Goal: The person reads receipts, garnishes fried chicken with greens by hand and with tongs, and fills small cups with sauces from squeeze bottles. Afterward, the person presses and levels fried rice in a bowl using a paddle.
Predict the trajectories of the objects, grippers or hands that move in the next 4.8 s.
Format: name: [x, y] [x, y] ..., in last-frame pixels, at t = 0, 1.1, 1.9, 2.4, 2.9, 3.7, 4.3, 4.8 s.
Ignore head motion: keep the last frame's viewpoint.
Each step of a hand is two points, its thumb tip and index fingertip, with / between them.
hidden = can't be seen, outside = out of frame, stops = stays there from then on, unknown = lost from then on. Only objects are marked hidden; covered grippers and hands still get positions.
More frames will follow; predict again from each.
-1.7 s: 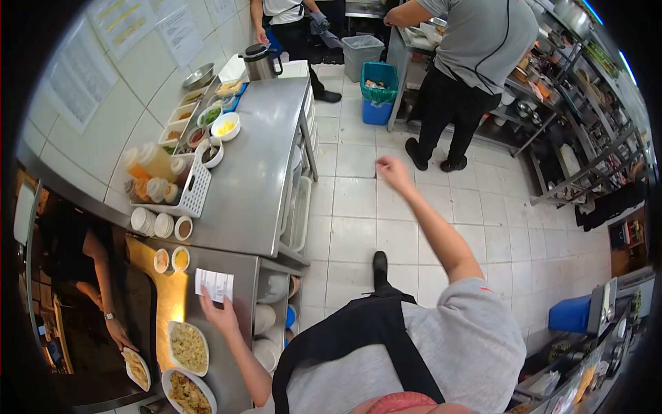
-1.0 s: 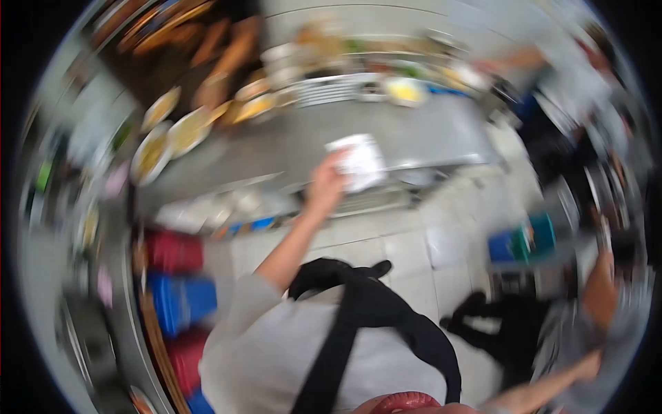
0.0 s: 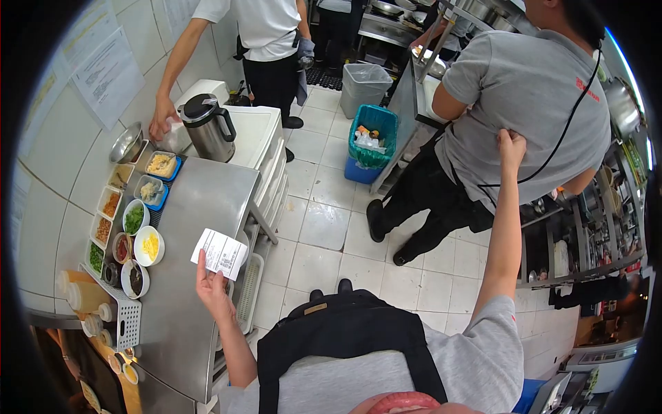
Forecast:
white paper receipt: [219, 254] [258, 202] [224, 286] outside hidden hidden hidden hidden
left hand: [221, 272]/[203, 248] [256, 222]/[243, 196] [213, 304]/[207, 280] outside unknown
right hand: [502, 130]/[499, 139] [552, 103]/[553, 115] [515, 110]/[512, 120] unknown

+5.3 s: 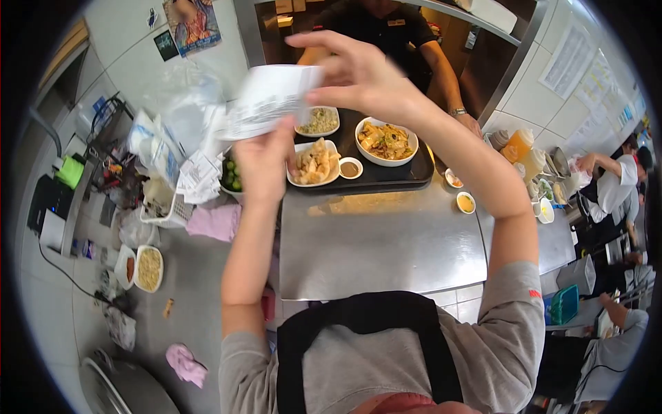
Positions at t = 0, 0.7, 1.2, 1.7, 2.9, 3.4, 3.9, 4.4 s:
white paper receipt: [269, 101] [414, 157] [401, 197] outside hidden hidden hidden hidden
white paper receipt: hidden hidden hidden hidden [402, 194] [541, 335] [553, 375] [549, 402]
white paper receipt: hidden hidden [337, 183] [300, 193] [431, 203] [552, 307] [566, 353] [567, 391]
left hand: [286, 118]/[275, 102] [388, 148]/[397, 136] [308, 177]/[338, 157] [291, 191]/[293, 168] [433, 204]/[435, 197] [555, 308]/[554, 308] [566, 353]/[562, 364] [571, 391]/[565, 394]
right hand: [313, 97]/[295, 50] [443, 162]/[429, 128] [432, 184]/[402, 186] unknown

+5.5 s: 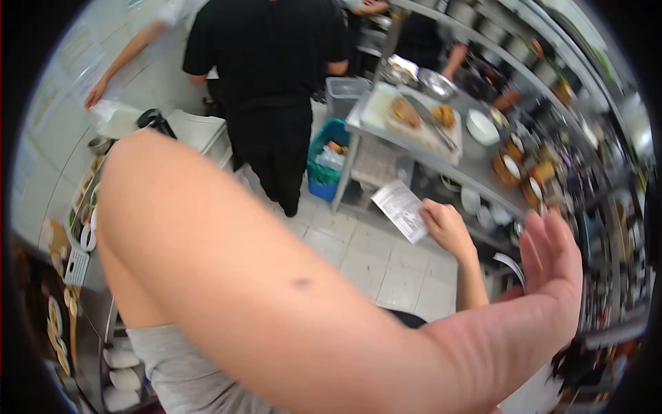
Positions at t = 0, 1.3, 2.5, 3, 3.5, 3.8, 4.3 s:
white paper receipt: [400, 211] outside hidden hidden hidden hidden hidden
white paper receipt: [510, 267] [342, 90] [543, 366] [559, 378] [571, 382] [583, 365] [628, 314]
left hand: [501, 301]/[498, 251] [346, 85]/[351, 94] [549, 357]/[547, 357] [566, 372]/[564, 373] [576, 376]/[575, 377] [588, 359]/[587, 359] [595, 344]/[596, 342]
right hand: [423, 211]/[428, 213] outside [541, 375]/[533, 374] [554, 388]/[550, 388] [567, 390]/[564, 390] [584, 367]/[581, 367] [627, 315]/[626, 314]

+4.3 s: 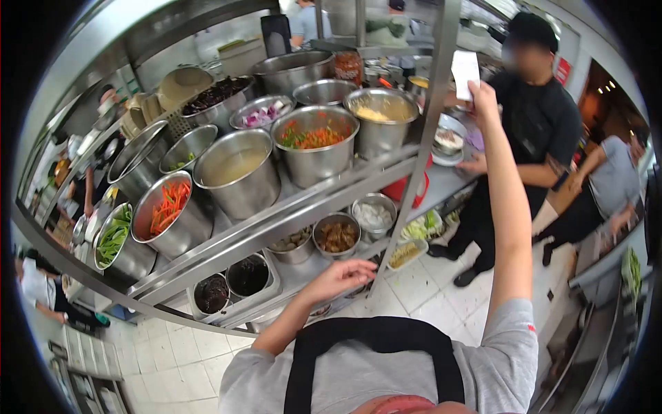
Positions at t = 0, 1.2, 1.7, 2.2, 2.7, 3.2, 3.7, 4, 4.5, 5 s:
round white bowl of fried rice: hidden [519, 355] [515, 319] [511, 295] outside outside hidden hidden hidden hidden
left hand: [365, 280]/[375, 267] outside outside outside outside outside unknown
right hand: [466, 79]/[462, 82] [385, 79]/[393, 42] [391, 259]/[393, 233] [516, 292]/[512, 274] [382, 378]/[392, 349] [205, 404]/[201, 392] unknown

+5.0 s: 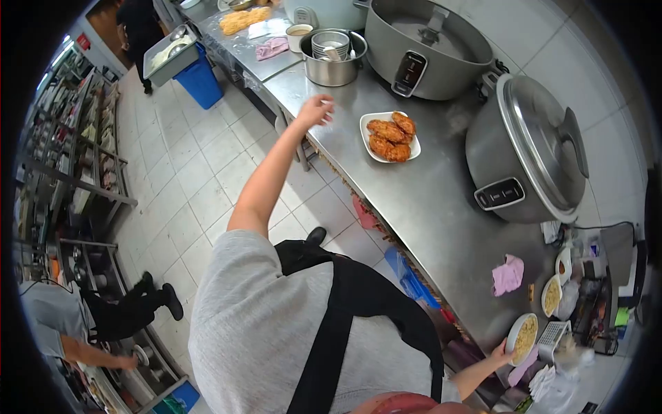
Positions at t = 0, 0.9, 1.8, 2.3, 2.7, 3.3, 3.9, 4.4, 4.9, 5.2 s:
small metal tongs: hidden hidden [395, 192] [399, 174] [405, 138] [423, 135] [424, 129] [434, 131] [423, 134] [423, 131]
left hand: [331, 103]/[331, 98] [347, 24]/[349, 22] [335, 155]/[357, 139] [325, 139]/[338, 129] [320, 133]/[331, 123] [312, 138]/[323, 125] [319, 139]/[330, 126] [319, 140]/[330, 127] [326, 143]/[338, 132] [328, 145]/[340, 135]
right hand: [518, 347]/[520, 344] [499, 271]/[504, 271] [391, 194]/[387, 195] [393, 180]/[393, 184] [410, 150]/[409, 154] [431, 141]/[429, 144] [428, 138]/[426, 142] [436, 143]/[439, 141] [431, 143]/[435, 137] [431, 140]/[435, 136]

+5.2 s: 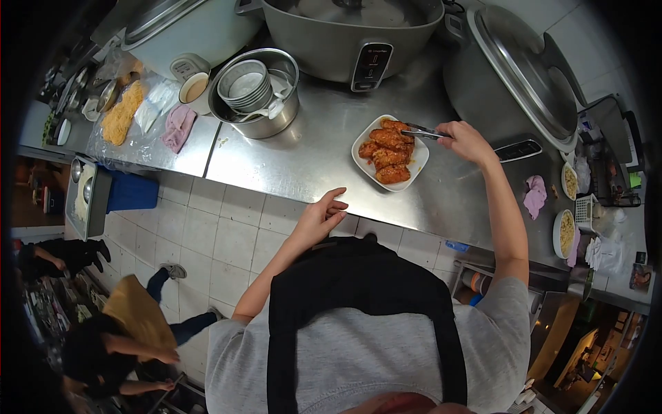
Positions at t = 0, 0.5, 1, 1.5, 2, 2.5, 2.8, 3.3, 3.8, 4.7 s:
white plate of fried chicken: [391, 152] [391, 152] [391, 152] [391, 152] [406, 161] [504, 214] [521, 201] stops
small metal tongs: [425, 131] [376, 74] [276, 82] hidden hidden hidden hidden hidden hidden hidden
crumpled pink cloth: [535, 195] [535, 195] [535, 195] [535, 195] [535, 195] [535, 213] [543, 260] [547, 274] [551, 241] [548, 236]
left hand: [343, 213]/[344, 191] [329, 210]/[328, 188] [277, 214]/[271, 195] [315, 173]/[313, 152] [375, 162]/[380, 146] [491, 218]/[492, 202] [540, 225]/[543, 202] [548, 270]/[547, 267] [516, 179]/[512, 174] [511, 183]/[510, 178]
right hand: [441, 141]/[439, 131] [397, 88]/[395, 74] [284, 69]/[280, 70] [263, 38]/[254, 32] [502, 183]/[505, 178] [537, 232]/[536, 231] [557, 256]/[552, 260] [559, 275]/[560, 268] [560, 212]/[558, 212] [540, 224]/[536, 218]

